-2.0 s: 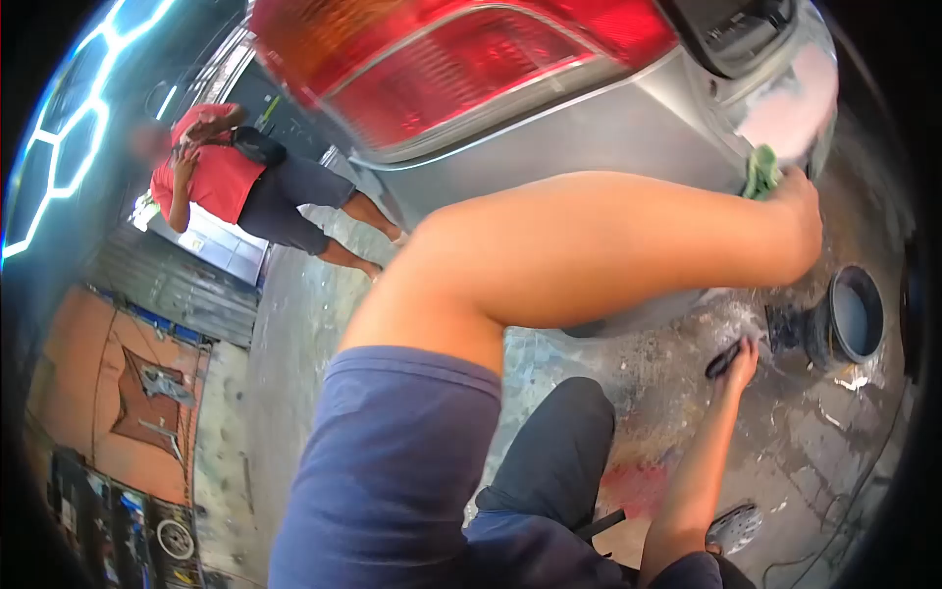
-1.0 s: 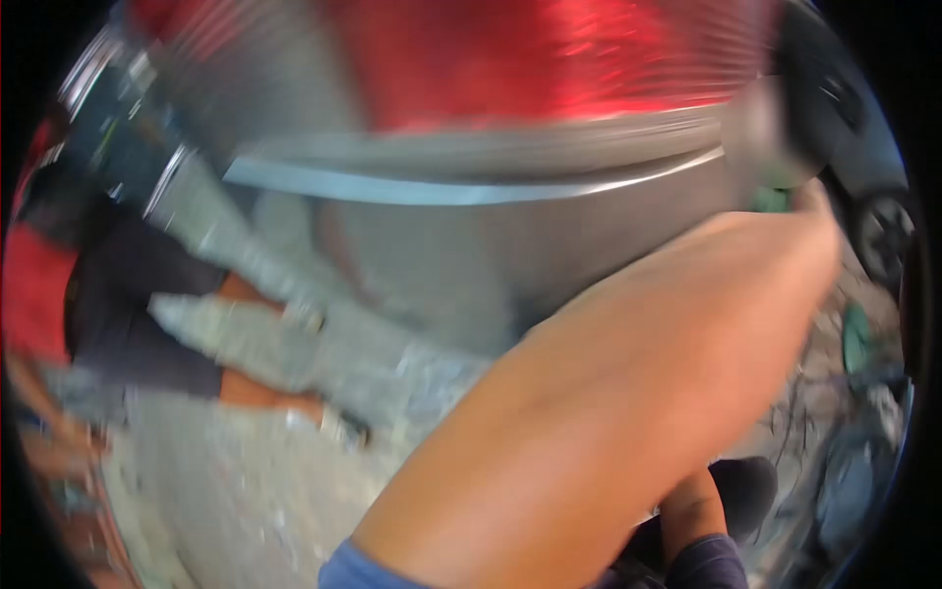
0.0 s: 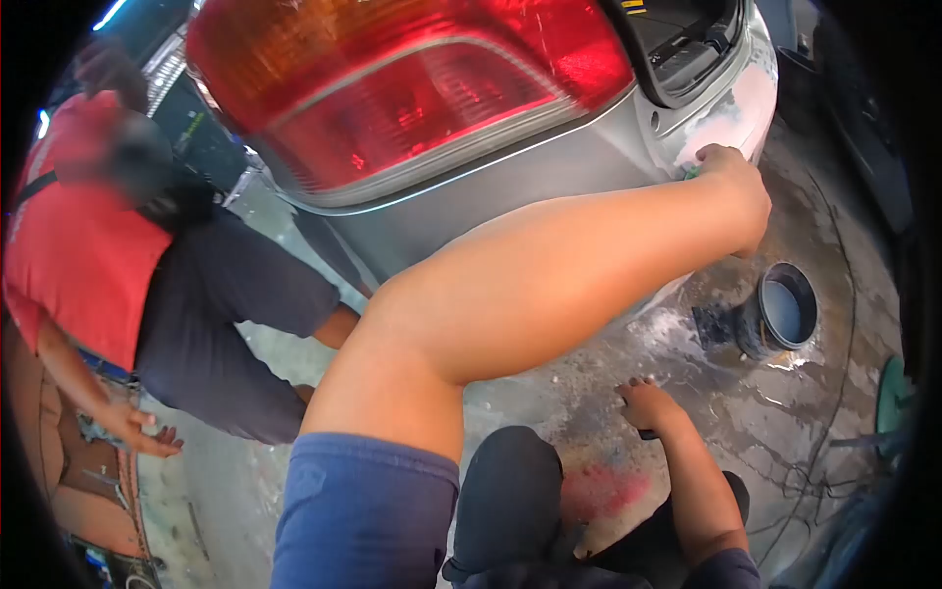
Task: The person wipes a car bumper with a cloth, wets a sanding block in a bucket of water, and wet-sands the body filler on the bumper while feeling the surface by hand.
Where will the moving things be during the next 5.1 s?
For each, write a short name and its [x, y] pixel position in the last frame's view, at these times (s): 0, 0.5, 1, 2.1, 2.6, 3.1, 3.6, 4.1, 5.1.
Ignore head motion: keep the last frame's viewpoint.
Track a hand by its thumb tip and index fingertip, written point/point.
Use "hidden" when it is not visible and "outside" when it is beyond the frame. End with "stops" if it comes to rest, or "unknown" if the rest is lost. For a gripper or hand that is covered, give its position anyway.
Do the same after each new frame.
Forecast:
green cloth: [692, 172] [779, 258] [834, 264] [828, 227] [734, 484] hidden hidden hidden [754, 429]
black sanding block with sandpaper: [645, 424] [677, 422] [690, 410] [751, 376] [760, 370] [766, 375] [758, 391] [739, 434] [784, 372]
dark plastic bucket: [780, 311] [780, 311] [780, 311] [780, 311] [783, 309] [783, 312] [779, 331] [761, 371] [760, 374]
left hand: [730, 239]/[736, 212] [745, 203]/[727, 156] [752, 206]/[735, 178] [755, 218]/[752, 190] [718, 439]/[723, 426] [699, 454]/[708, 438] [699, 463]/[707, 450] [711, 469]/[715, 458] [742, 385]/[727, 386]
right hand: [626, 408]/[616, 388] [663, 411]/[652, 392] [672, 404]/[664, 381] [751, 347]/[778, 313] [762, 344]/[772, 320] [761, 353]/[769, 330] [750, 375]/[760, 351] [726, 424]/[738, 396] [787, 358]/[798, 340]

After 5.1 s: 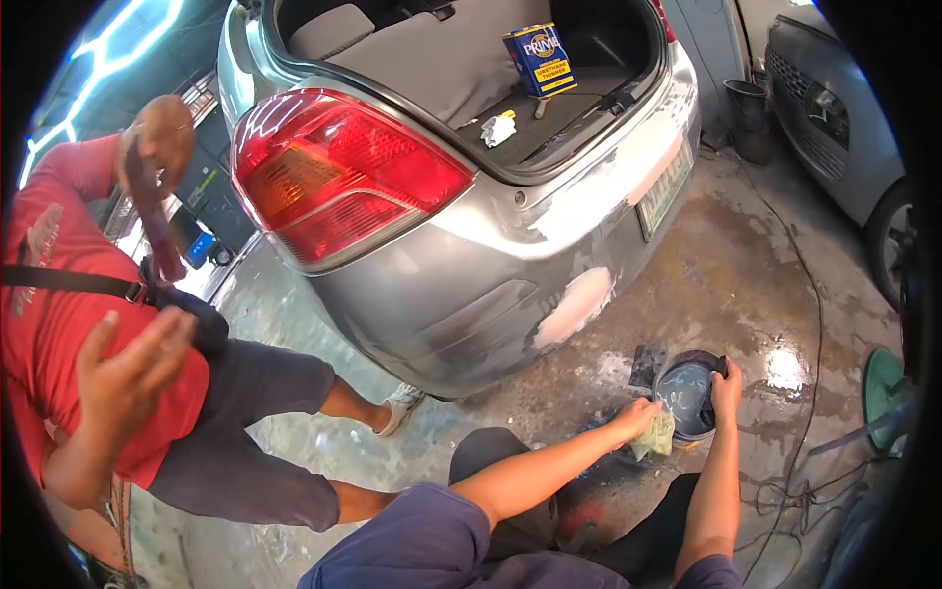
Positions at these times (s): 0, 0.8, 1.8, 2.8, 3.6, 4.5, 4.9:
green cloth: [655, 433] [662, 416] [694, 381] stops
black sanding block with sandpaper: [715, 387] hidden [653, 386] [625, 363] [638, 379] [625, 382] [622, 372]
left hand: [661, 403]/[654, 407] [660, 459]/[666, 445] [618, 420]/[624, 389] [603, 388]/[611, 358] [618, 414]/[634, 389] [595, 346]/[602, 373] [590, 345]/[605, 358]
right hand: [716, 374]/[728, 356] [674, 404]/[672, 397] [662, 366]/[660, 367] [638, 368]/[631, 364] [657, 374]/[634, 369] [632, 380]/[629, 366] [629, 380]/[636, 358]

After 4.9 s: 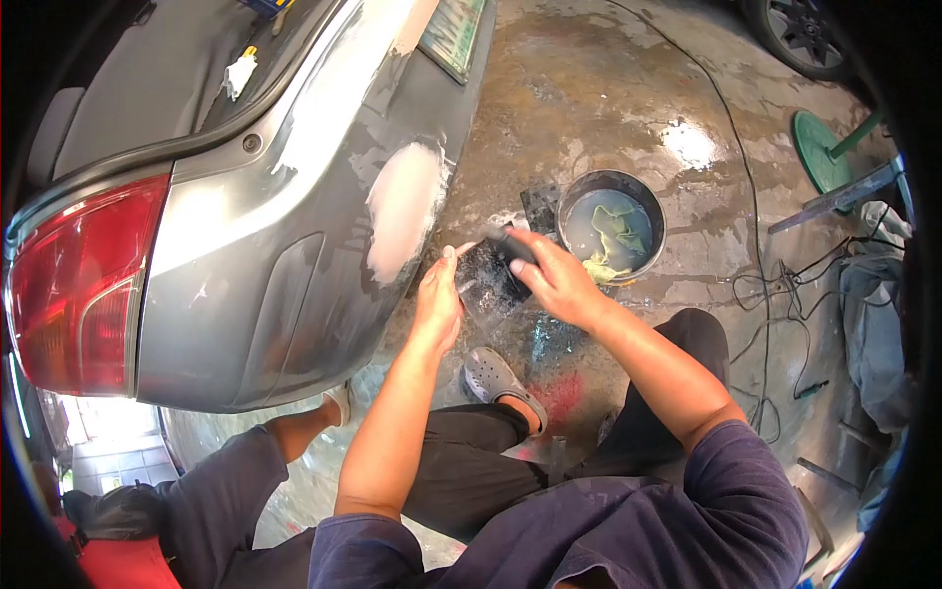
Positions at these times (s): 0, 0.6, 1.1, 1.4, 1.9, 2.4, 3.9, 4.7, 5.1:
black sanding block with sandpaper: [505, 258] [505, 255] [501, 258] [501, 259] [500, 261] [503, 274] [495, 268] [490, 277] [546, 216]
left hand: [446, 247]/[475, 248] [466, 251]/[477, 249] [473, 253]/[491, 238] [472, 253]/[486, 234] [491, 258]/[491, 240] [480, 257]/[488, 252] [501, 271]/[484, 238] [488, 266]/[473, 247] [522, 299]/[494, 257]
right hand: [516, 267]/[513, 234] [503, 282]/[522, 228] [497, 289]/[516, 232] [498, 291]/[517, 233] [496, 293]/[514, 235] [538, 230]/[516, 231] [501, 294]/[493, 247] [498, 300]/[488, 254] [549, 221]/[557, 202]

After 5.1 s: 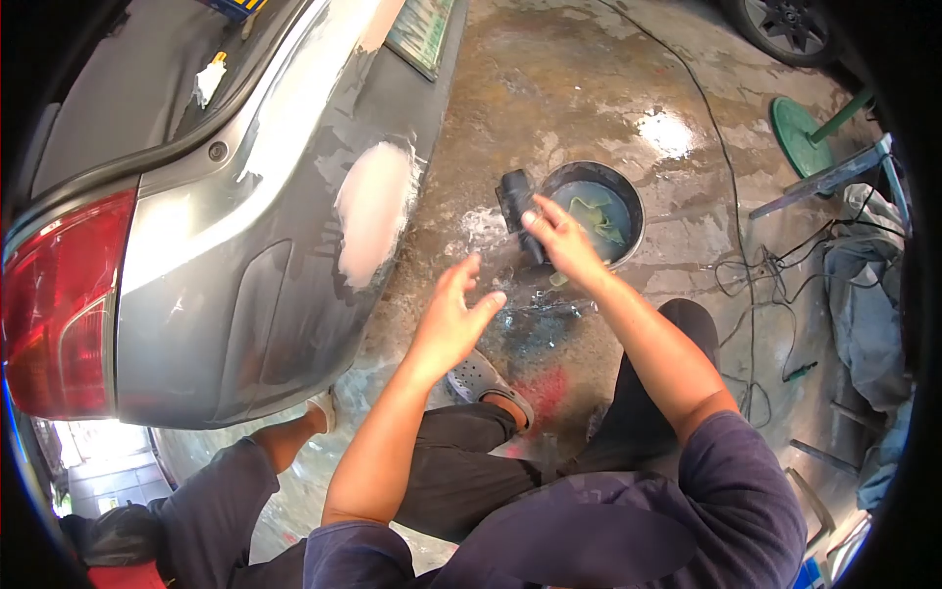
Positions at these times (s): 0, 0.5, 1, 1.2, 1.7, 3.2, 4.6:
black sanding block with sandpaper: [521, 211] [570, 225] [566, 229] [565, 228] [566, 229] [565, 228] hidden
left hand: [498, 297]/[468, 255] [523, 374]/[515, 322] [521, 371]/[515, 320] [527, 371]/[520, 321] [468, 318]/[457, 299] [426, 285]/[354, 243] [424, 297]/[351, 258]
right hand: [524, 215]/[532, 195] [571, 238]/[578, 217] stops

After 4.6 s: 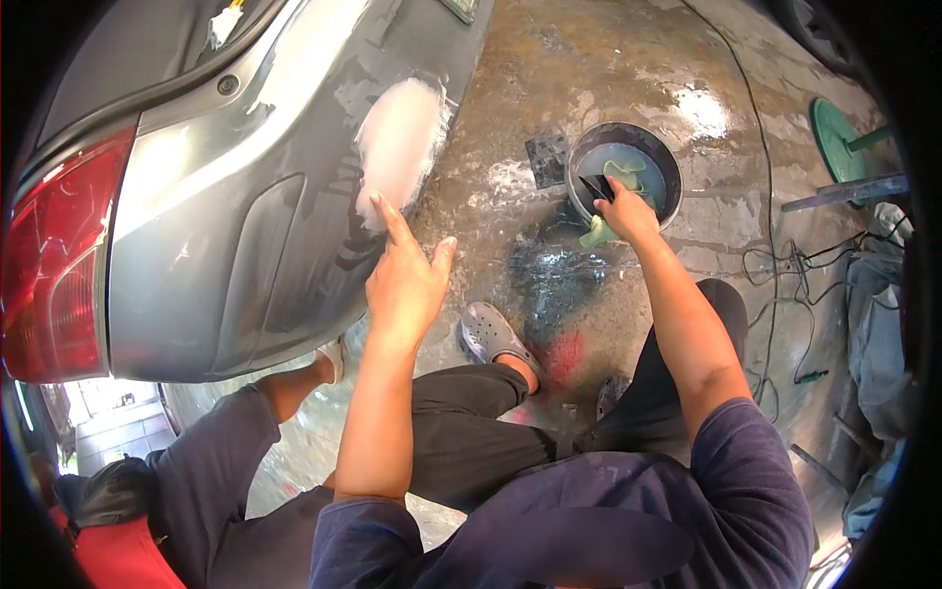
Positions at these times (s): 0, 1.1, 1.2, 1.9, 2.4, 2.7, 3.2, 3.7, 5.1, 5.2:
black sanding block with sandpaper: hidden [602, 192] [594, 188] [513, 160] [414, 137] [425, 89] [401, 154] [373, 207] [386, 147] [423, 81]
left hand: [448, 245]/[370, 199] [471, 264]/[436, 227] [473, 264]/[442, 225] [299, 91]/[271, 52] [315, 86]/[285, 29] [341, 76]/[307, 14] [339, 76]/[305, 17] unknown

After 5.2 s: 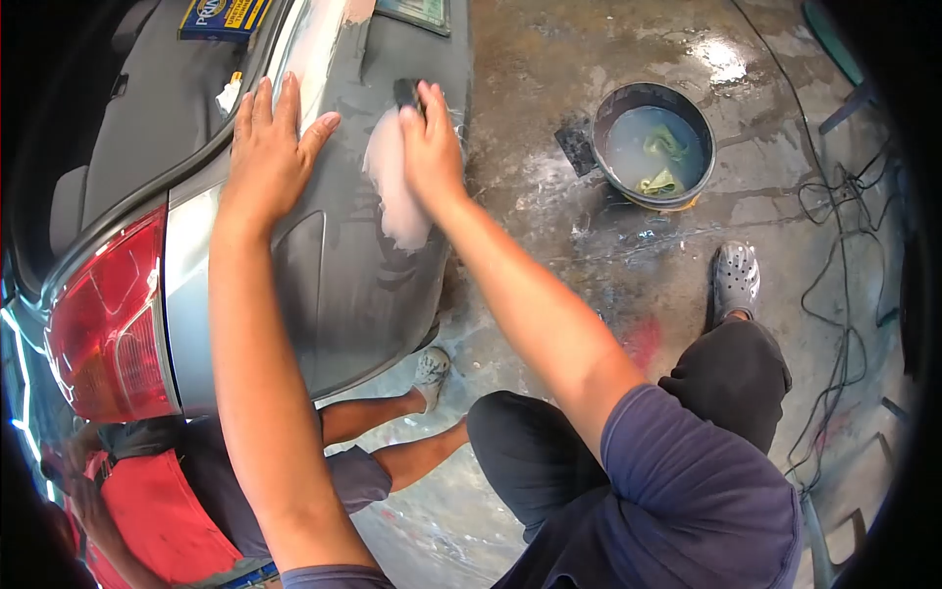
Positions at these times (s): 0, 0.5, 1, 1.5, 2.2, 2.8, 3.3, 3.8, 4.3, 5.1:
black sanding block with sandpaper: [411, 100] [427, 102] [424, 132] [421, 158] [423, 172] [431, 146] [424, 144] [432, 128] [434, 121] [438, 115]
left hand: [333, 118]/[287, 75] [331, 121]/[287, 76] [331, 120]/[287, 78] [447, 434]/[448, 411] [477, 502]/[473, 488] [482, 491]/[478, 480] [479, 480]/[475, 471] [399, 424]/[394, 401] [347, 75]/[330, 46] [311, 86]/[324, 60]
right hand: [406, 112]/[423, 89] [422, 119]/[436, 101] [420, 145]/[446, 119] [413, 173]/[442, 142] [409, 190]/[433, 157] [423, 163]/[443, 134] [416, 164]/[436, 132] [425, 141]/[441, 119] [423, 146]/[444, 119] [429, 136]/[451, 117]

